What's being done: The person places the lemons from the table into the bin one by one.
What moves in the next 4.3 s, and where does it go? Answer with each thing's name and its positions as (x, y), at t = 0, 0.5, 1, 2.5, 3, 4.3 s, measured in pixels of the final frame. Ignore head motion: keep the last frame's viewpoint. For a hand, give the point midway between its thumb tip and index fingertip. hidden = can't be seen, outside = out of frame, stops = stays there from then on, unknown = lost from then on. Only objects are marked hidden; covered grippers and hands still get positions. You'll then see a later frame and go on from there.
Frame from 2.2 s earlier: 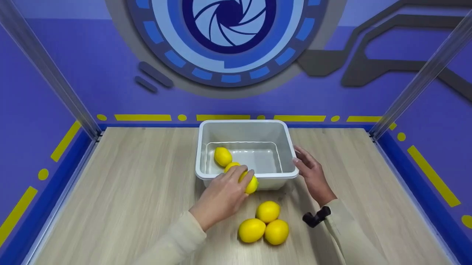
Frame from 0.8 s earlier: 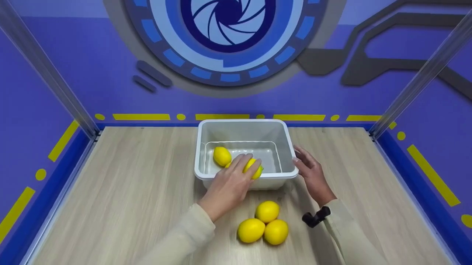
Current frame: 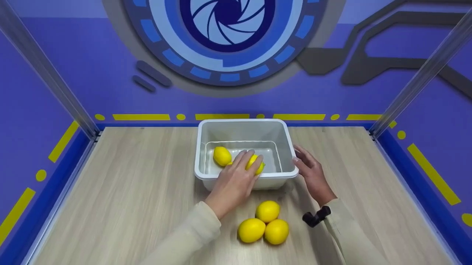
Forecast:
left hand: (262, 168) (264, 168) (264, 168) (267, 190) (268, 197) (269, 220)

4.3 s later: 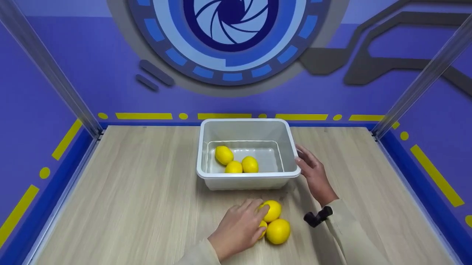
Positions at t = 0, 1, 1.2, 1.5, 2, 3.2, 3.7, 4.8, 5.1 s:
yellow lemon: (257, 230) (257, 228) (257, 228) (257, 229) (257, 229) (257, 228) (257, 225) (256, 216) (256, 212)
left hand: (270, 219) (267, 228) (266, 229) (266, 231) (265, 233) (263, 233) (264, 230) (263, 221) (264, 218)

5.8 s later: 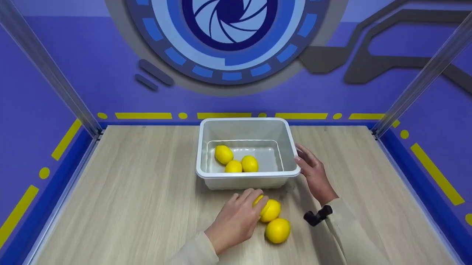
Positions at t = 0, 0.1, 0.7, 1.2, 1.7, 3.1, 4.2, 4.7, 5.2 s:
yellow lemon: (257, 204) (259, 202) (260, 193) (257, 188) (256, 184) (260, 173) (262, 167) (263, 164) (264, 163)
left hand: (265, 209) (265, 208) (267, 197) (266, 192) (262, 186) (265, 177) (266, 169) (267, 170) (272, 171)

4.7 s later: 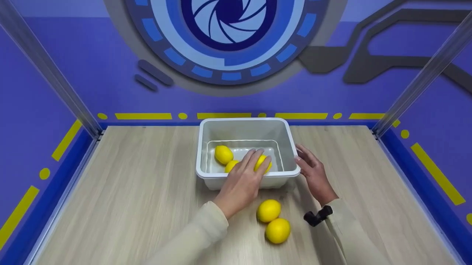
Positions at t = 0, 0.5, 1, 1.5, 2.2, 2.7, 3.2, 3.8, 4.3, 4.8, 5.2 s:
yellow lemon: (262, 164) (263, 163) (264, 151) stops
left hand: (267, 170) (272, 171) (274, 179) (280, 193) (284, 209) (287, 224) (286, 231) stops

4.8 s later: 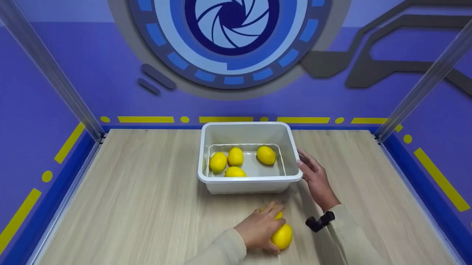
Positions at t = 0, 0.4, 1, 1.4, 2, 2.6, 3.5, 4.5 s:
yellow lemon: (272, 216) (272, 215) (271, 215) (269, 215) (268, 214) (265, 213) (261, 213) (257, 213)

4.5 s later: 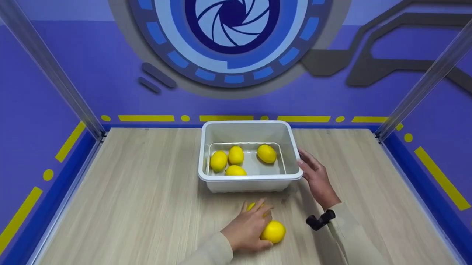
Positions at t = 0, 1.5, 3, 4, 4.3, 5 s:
yellow lemon: (273, 233) (270, 213) (266, 198) (263, 185) (261, 180) (256, 170)
left hand: (275, 233) (274, 215) (272, 203) (268, 188) (268, 184) (264, 176)

